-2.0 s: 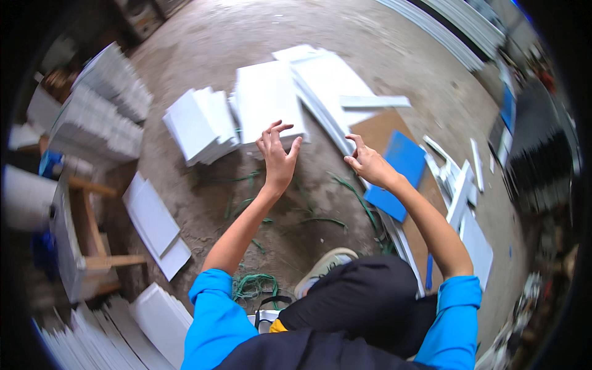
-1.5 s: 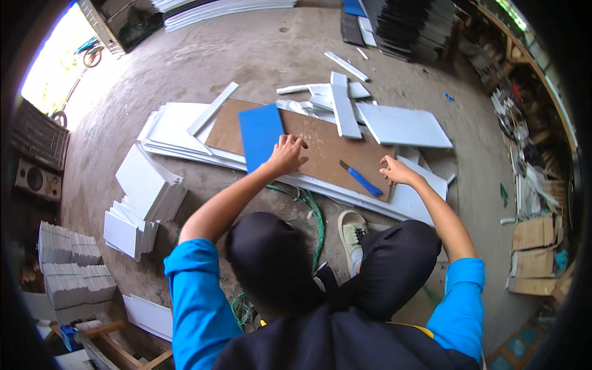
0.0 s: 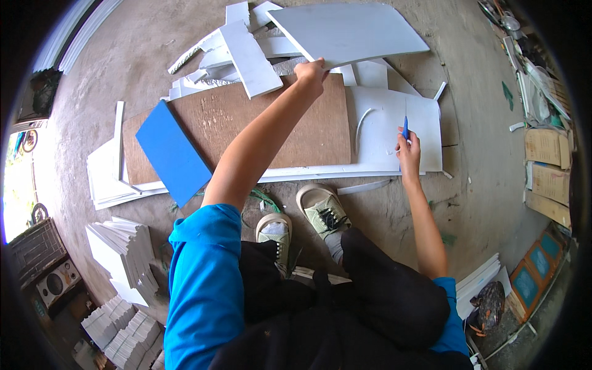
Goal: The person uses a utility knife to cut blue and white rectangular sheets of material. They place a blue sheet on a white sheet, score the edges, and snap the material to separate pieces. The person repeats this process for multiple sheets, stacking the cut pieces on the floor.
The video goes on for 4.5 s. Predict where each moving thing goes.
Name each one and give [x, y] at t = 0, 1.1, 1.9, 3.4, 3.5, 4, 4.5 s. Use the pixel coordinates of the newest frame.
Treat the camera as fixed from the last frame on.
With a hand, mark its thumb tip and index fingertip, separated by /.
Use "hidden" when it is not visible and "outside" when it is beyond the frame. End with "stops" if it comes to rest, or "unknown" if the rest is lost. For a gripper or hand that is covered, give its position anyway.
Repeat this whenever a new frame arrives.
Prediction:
blue rectangular sheet: [173, 154] [173, 154] [175, 154] [259, 138] [269, 138] [268, 140] [263, 134]
blue utility knife: [405, 130] [347, 114] stops
large white foam sheet: [350, 32] [313, 99] [313, 84] stops
left hand: [325, 59]/[310, 62] [236, 162]/[226, 148] [175, 189]/[173, 192] [200, 171]/[195, 157] [215, 174]/[208, 159] [218, 161]/[217, 149] [221, 160]/[216, 146]
right hand: [401, 136]/[400, 132] [347, 120]/[353, 113] [215, 167]/[203, 151] [357, 114]/[362, 89] [365, 111]/[371, 89] [335, 121]/[341, 98] [332, 111]/[335, 88]

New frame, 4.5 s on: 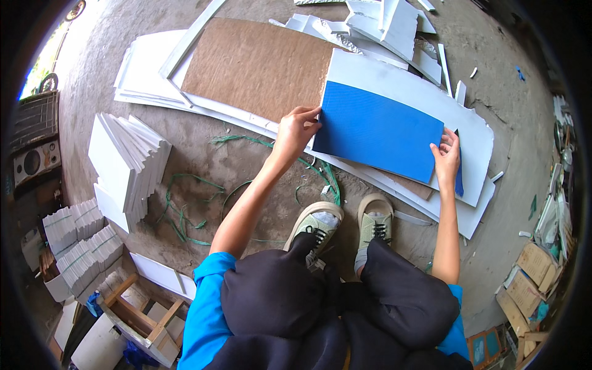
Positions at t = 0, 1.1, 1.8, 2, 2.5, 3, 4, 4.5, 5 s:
blue utility knife: [459, 169] [459, 169] [459, 169] [459, 169] [459, 169] [459, 169] [463, 164] [469, 161] [473, 169]
left hand: [319, 125]/[321, 108] [313, 127]/[323, 103] [330, 148]/[330, 108] [341, 159]/[341, 109] [409, 182]/[426, 145] [332, 131]/[310, 102] [329, 120]/[335, 93] [409, 152]/[424, 128] [430, 107]/[432, 86]
right hand: [432, 145]/[446, 130] [430, 146]/[444, 130] [425, 145]/[438, 129] [425, 145]/[438, 129] [421, 148]/[437, 129] [428, 151]/[444, 130] [459, 158]/[468, 149] [446, 161]/[460, 150] [457, 161]/[448, 158]

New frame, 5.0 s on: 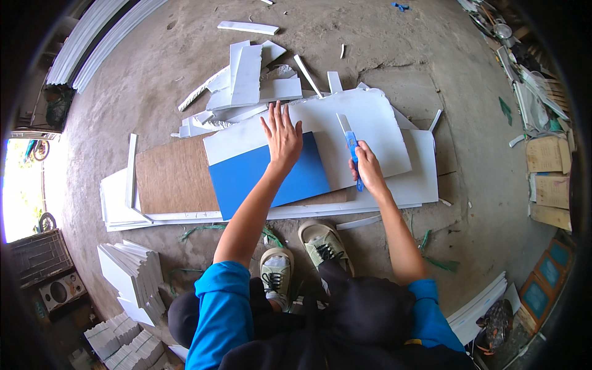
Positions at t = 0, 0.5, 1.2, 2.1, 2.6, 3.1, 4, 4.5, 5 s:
blue utility knife: [352, 148] [343, 154] [318, 146] [338, 206] [330, 157] [326, 157] [334, 167] [324, 155] [337, 198]
left hand: [299, 124]/[287, 106] [308, 151]/[297, 132] [310, 163]/[306, 139] [312, 160]/[306, 139] stops
right hand: [356, 147]/[349, 150] [339, 156]/[340, 152] [322, 154]/[328, 143] [339, 215]/[341, 209] [328, 160]/[335, 159] [318, 146]/[323, 143] [333, 170]/[338, 169] [318, 143]/[323, 144] [336, 200]/[338, 195]

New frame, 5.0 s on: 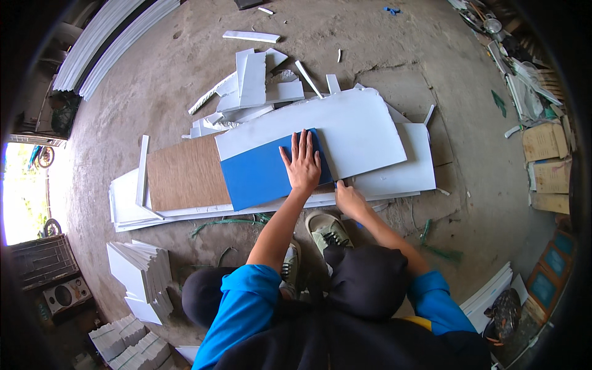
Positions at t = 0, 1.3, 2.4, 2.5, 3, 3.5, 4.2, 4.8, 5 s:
blue rectangular sheet: [276, 168] [269, 139] [273, 163] stops
blue utility knife: [339, 186] [325, 119] [338, 174] [337, 174] [336, 174] [348, 157] [339, 151] [316, 136] [314, 134]
left hand: [316, 153]/[308, 134] [238, 151]/[212, 156] [234, 184]/[217, 180] [233, 184]/[217, 179] [232, 185]/[216, 179] [254, 162]/[237, 149] [302, 132]/[298, 124] stops
right hand: [338, 191]/[341, 186] [321, 115]/[324, 117] [336, 168]/[331, 167] [336, 169]/[330, 167] [335, 171]/[330, 166] [344, 152]/[343, 155] [337, 147]/[342, 147] [317, 139]/[321, 137] [317, 138]/[320, 137]

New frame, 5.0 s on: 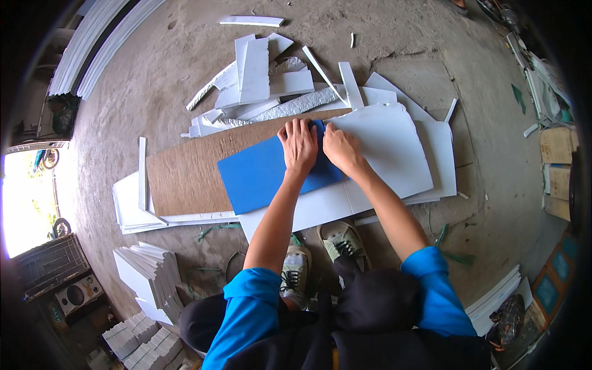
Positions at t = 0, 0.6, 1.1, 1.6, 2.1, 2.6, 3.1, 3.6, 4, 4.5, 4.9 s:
blue rectangular sheet: [279, 166] [280, 167] [279, 169] [282, 170] [278, 168] [279, 168] [282, 170] [280, 172] [238, 163] [199, 128] [199, 128]
blue utility knife: [327, 131] [351, 185] [325, 130] [357, 187] [352, 156] [335, 142] [354, 190] [357, 205] [371, 172] [360, 138] [380, 117]
large white foam sheet: [352, 180] [352, 180] [352, 180] [352, 180] [352, 180] [352, 180] [352, 180] [352, 180] [352, 180] [332, 184] [328, 207]
left hand: [314, 128]/[308, 122] [314, 122]/[307, 122] [309, 121]/[302, 124] [314, 121]/[305, 124] [306, 120]/[301, 123] [307, 120]/[303, 124] [309, 120]/[304, 122] [336, 150]/[316, 127] [299, 161]/[288, 130] [321, 141]/[303, 121] [322, 147]/[306, 123]
right hand: [330, 136]/[333, 135] [352, 187]/[356, 185] [324, 134]/[331, 131] [350, 179]/[353, 176] [351, 161]/[358, 160] [324, 132]/[331, 131] [354, 196]/[357, 194] [357, 211]/[364, 209] [368, 173]/[374, 172] [353, 134]/[358, 134] [377, 107]/[376, 114]

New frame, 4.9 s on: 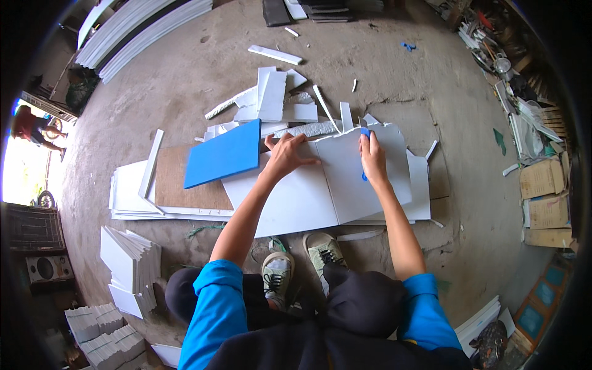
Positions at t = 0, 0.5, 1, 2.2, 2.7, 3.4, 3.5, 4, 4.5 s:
blue utility knife: [364, 144] [364, 116] [364, 151] [335, 158] [337, 159] [335, 155] [333, 151] [327, 143] [324, 142]
large white foam sheet: [322, 182] [301, 169] [312, 182] [308, 189] [309, 187] [309, 184] [309, 185] [310, 197] [297, 185]
left hand: [316, 164]/[306, 144] [320, 142]/[307, 126] [327, 131]/[307, 117] [318, 136]/[304, 127] [318, 134]/[304, 124] [316, 133]/[307, 125] [315, 134]/[307, 125] [313, 138]/[307, 128] [309, 137]/[301, 127]
right hand: [363, 136]/[362, 142] [366, 104]/[361, 103] [355, 158]/[366, 137] [333, 167]/[341, 163] [336, 167]/[343, 166] [332, 166]/[340, 160] [330, 164]/[339, 156] [329, 161]/[335, 148] [324, 154]/[335, 145]

